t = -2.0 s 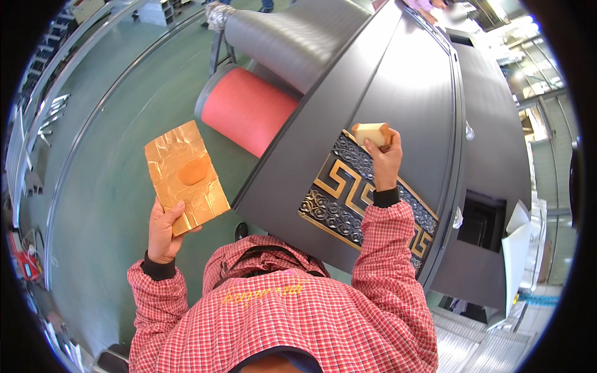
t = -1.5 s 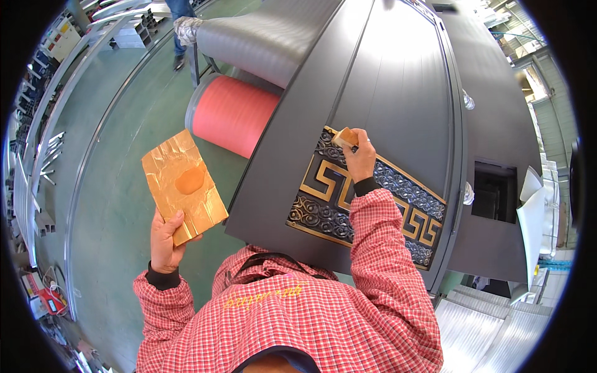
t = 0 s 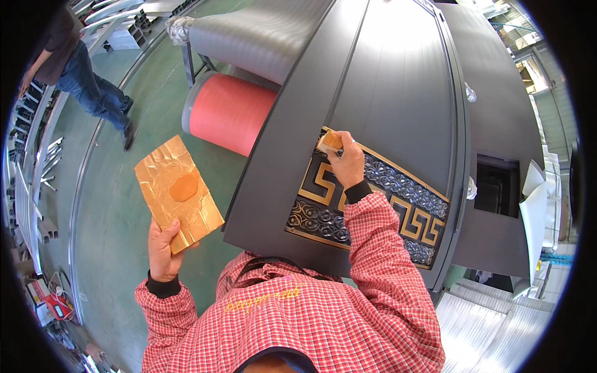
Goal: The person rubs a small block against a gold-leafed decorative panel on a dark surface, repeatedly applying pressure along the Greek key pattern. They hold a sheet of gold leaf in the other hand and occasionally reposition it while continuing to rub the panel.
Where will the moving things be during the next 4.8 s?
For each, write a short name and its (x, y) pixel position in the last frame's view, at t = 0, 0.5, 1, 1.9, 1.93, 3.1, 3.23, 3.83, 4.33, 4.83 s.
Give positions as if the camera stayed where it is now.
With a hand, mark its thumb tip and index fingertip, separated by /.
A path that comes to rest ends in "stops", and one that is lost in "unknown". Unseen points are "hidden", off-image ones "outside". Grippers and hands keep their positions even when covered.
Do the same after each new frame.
gold-coated rectangular sheet: (178, 192) (178, 193) (178, 193) (175, 192) (175, 192) (174, 194) (175, 196) (184, 219) (183, 223) (182, 205)
small gold-stained sponge block: (330, 142) (354, 150) (341, 141) (370, 161) (368, 157) (374, 160) (373, 157) (240, 194) (197, 225) (339, 157)
left hand: (173, 216)/(171, 200) (173, 219)/(169, 201) (173, 219)/(170, 201) (171, 217)/(168, 198) (171, 217)/(168, 198) (170, 220)/(166, 202) (171, 222)/(167, 203) (183, 244)/(177, 219) (184, 248)/(178, 225) (178, 232)/(173, 212)
right hand: (331, 149)/(337, 135) (347, 153)/(354, 140) (341, 147)/(349, 134) (366, 164)/(375, 154) (363, 160)/(372, 151) (375, 165)/(382, 156) (374, 162)/(381, 152) (249, 201)/(244, 180) (216, 220)/(197, 208) (333, 169)/(344, 152)

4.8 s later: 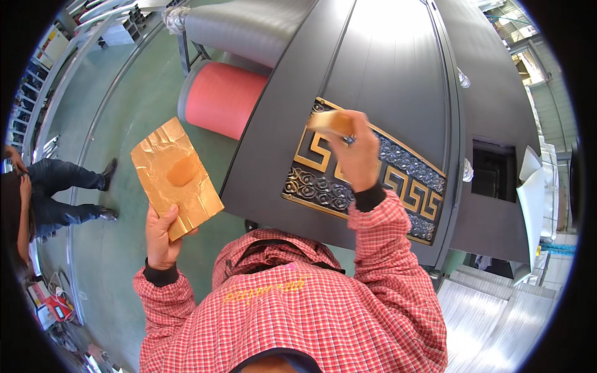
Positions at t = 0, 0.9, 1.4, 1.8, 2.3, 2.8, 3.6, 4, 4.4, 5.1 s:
gold-coated rectangular sheet: (176, 177) (187, 164) (186, 163) (185, 160) (185, 158) (186, 157) (183, 160) stops
small gold-stained sponge block: (331, 123) (325, 144) (330, 134) (347, 131) (347, 137) (352, 150) (345, 151) (330, 168) (308, 163) (310, 163)
left hand: (172, 204)/(168, 186) (180, 188)/(177, 172) (179, 187)/(177, 171) (178, 182)/(176, 169) (177, 183)/(175, 167) (177, 182)/(176, 166) (176, 184)/(173, 169) stops
right hand: (326, 135)/(336, 117) (329, 150)/(330, 136) (335, 139)/(340, 127) (342, 141)/(347, 129) (347, 144)/(352, 132) (355, 154)/(362, 141) (343, 161)/(344, 149) (335, 173)/(334, 159) (315, 165)/(316, 152) (317, 168)/(316, 155)

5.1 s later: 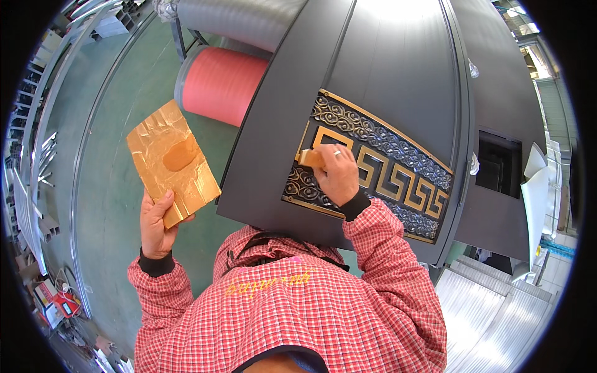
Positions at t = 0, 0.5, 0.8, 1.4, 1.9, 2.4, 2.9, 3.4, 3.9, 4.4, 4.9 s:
gold-coated rectangular sheet: (173, 163) (173, 164) (173, 165) (173, 168) (194, 180) (199, 214) (190, 216) (196, 232) stops
small gold-stained sponge block: (312, 159) (336, 158) (321, 164) (344, 164) (332, 155) (233, 208) (376, 152) (363, 138) (363, 132) (350, 161) (355, 161)
left hand: (167, 191)/(163, 172) (166, 190)/(163, 173) (167, 192)/(163, 172) (167, 193)/(164, 174) (187, 210)/(182, 184) (198, 243)/(191, 209) (190, 248)/(181, 224) (202, 263)/(188, 240) unknown
right hand: (319, 164)/(319, 151) (336, 167)/(338, 155) (331, 167)/(333, 153) (347, 169)/(349, 156) (325, 168)/(339, 145) (244, 215)/(223, 205) (365, 163)/(377, 146) (359, 148)/(364, 137) (360, 141)/(366, 128) (353, 164)/(357, 152) (355, 168)/(358, 158)

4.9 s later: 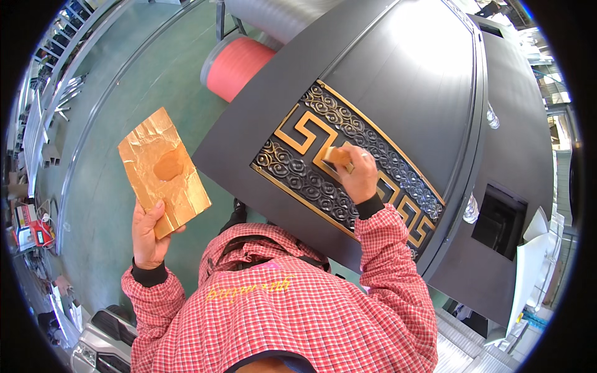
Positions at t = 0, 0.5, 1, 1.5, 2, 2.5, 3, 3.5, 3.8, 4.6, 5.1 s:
gold-coated rectangular sheet: (164, 172) (169, 170) (172, 173) (174, 178) (181, 183) (187, 188) (212, 186) (213, 193) (205, 191) (194, 183) (190, 187)
small gold-stained sponge block: (338, 156) (344, 161) (341, 173) (356, 169) (353, 175) (353, 173) (370, 160) (264, 192) (298, 174) (356, 164) (354, 156)
left hand: (157, 200)/(155, 180) (161, 199)/(158, 178) (165, 202)/(162, 180) (167, 208)/(164, 186) unknown
right hand: (337, 164)/(340, 152) (342, 171)/(348, 157) (345, 176)/(351, 164) (351, 179)/(358, 166) (356, 180)/(362, 168) (360, 174)/(366, 164) (366, 168)/(380, 154) (272, 206)/(258, 186) (308, 187)/(309, 167) (360, 167)/(367, 156) (358, 163)/(364, 150)

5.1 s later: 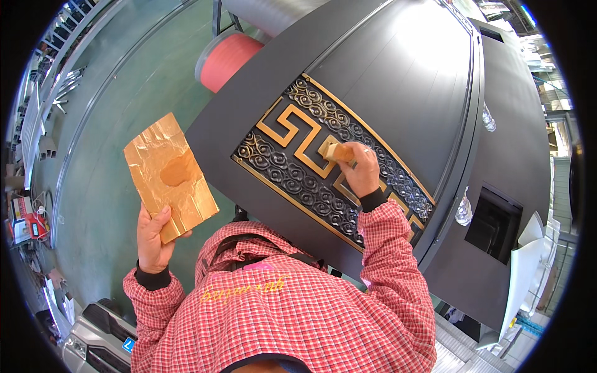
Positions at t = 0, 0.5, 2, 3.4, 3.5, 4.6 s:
gold-coated rectangular sheet: (171, 177) (171, 177) (171, 177) (174, 181) (174, 181) (214, 198)
small gold-stained sponge block: (339, 151) (342, 142) (337, 148) (352, 146) (352, 146) (324, 171)
left hand: (164, 206)/(160, 184) (165, 205)/(161, 184) (165, 204)/(162, 185) (168, 210)/(163, 190) (169, 211)/(163, 190) (210, 228)/(202, 195)
right hand: (343, 158)/(348, 145) (340, 152)/(346, 138) (340, 153)/(343, 139) (358, 150)/(363, 137) (357, 151)/(362, 137) (320, 182)/(334, 158)

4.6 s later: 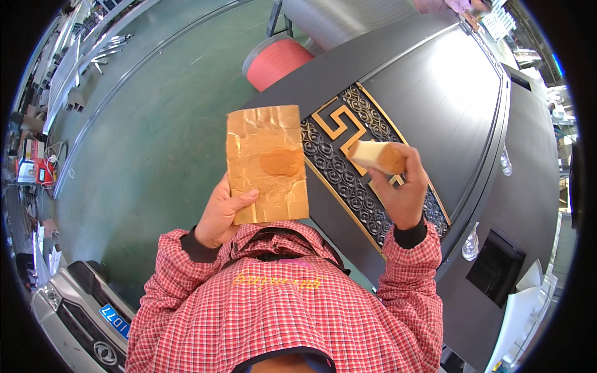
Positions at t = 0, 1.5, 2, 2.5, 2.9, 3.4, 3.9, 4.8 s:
gold-coated rectangular sheet: (267, 164) (239, 171) (239, 174) (238, 175) (236, 175) (235, 176) (234, 176) hidden
small gold-stained sponge block: (377, 157) (395, 164) (397, 156) (397, 149) (380, 158) (377, 155) (382, 146) (398, 167)
left hand: (257, 191)/(254, 161) (231, 198)/(224, 177) (232, 202)/(225, 181) unknown
right hand: (371, 167)/(388, 146) (395, 169)/(403, 158) (394, 164)/(401, 152) (396, 157)/(402, 145) (382, 164)/(385, 150) (379, 159)/(384, 146) (381, 154)/(386, 140) (392, 176)/(400, 164)

